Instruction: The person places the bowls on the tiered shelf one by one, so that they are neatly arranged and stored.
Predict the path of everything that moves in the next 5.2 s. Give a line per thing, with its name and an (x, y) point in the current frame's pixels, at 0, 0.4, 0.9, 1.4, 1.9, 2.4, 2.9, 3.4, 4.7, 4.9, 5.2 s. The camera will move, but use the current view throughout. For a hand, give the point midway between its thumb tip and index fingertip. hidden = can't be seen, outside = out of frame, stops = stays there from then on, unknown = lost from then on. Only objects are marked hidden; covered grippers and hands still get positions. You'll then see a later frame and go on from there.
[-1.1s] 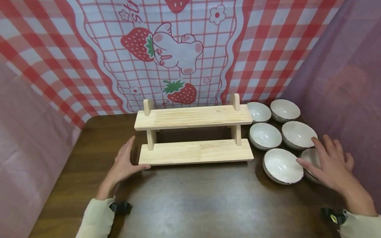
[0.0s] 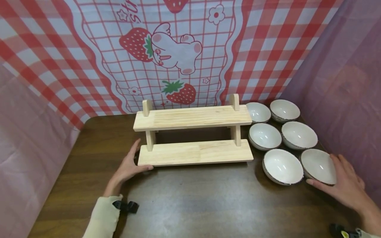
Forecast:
white ceramic bowl with dark rim: (320, 167) (320, 167) (320, 167) (320, 167) (322, 167) (328, 161) (316, 147) (298, 135) (250, 118) (242, 116) (232, 114)
right hand: (320, 165) (326, 166) (326, 166) (328, 165) (330, 164) (335, 159) (323, 146) (304, 134) (256, 117) (248, 114) (237, 112)

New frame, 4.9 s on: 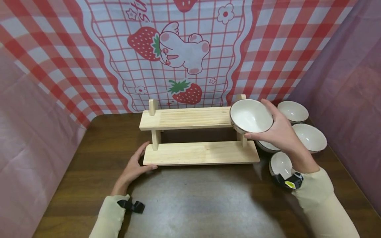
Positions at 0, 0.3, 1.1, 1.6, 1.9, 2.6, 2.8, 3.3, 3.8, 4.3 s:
white ceramic bowl with dark rim: (251, 117) (240, 115) (216, 112) (203, 111) (196, 111) (183, 112) (181, 112) (173, 112) (167, 112) (162, 113)
right hand: (256, 116) (245, 113) (221, 110) (209, 110) (202, 110) (190, 110) (187, 111) (180, 111) (172, 111) (168, 112)

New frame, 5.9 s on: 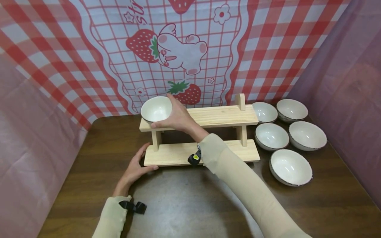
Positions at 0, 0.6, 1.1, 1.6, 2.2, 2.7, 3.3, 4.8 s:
right hand: (164, 109) (164, 108) (168, 106) (174, 108) (184, 111) (195, 115) (210, 119) (246, 130)

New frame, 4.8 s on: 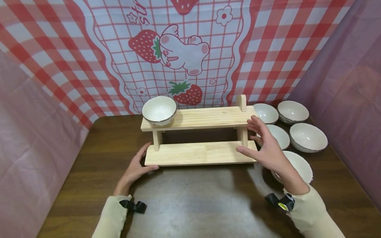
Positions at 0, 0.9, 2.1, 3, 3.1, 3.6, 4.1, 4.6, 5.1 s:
right hand: (247, 131) (273, 141) (292, 155) (293, 165) (294, 166) (296, 167) stops

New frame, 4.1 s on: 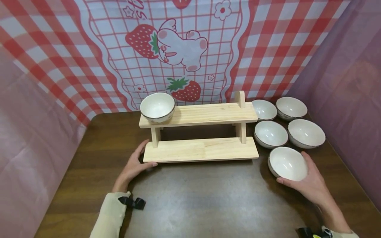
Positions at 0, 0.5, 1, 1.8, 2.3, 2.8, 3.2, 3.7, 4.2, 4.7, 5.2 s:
white ceramic bowl with dark rim: (288, 165) (289, 165) (289, 163) (289, 155) (282, 149) (272, 141) (265, 136) (255, 130) (246, 123) (237, 119) (227, 114)
right hand: (294, 163) (295, 163) (295, 162) (294, 155) (287, 146) (277, 139) (269, 134) (260, 128) (250, 120) (241, 115) (232, 110)

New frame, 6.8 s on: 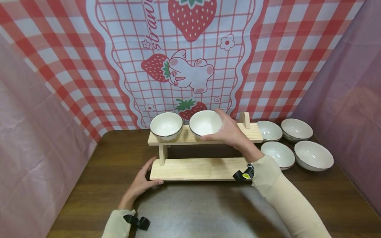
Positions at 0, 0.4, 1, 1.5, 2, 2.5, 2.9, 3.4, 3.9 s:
right hand: (211, 123) (208, 122) (207, 122) (207, 121) (207, 121) (208, 119) (220, 117) (245, 118) (264, 121)

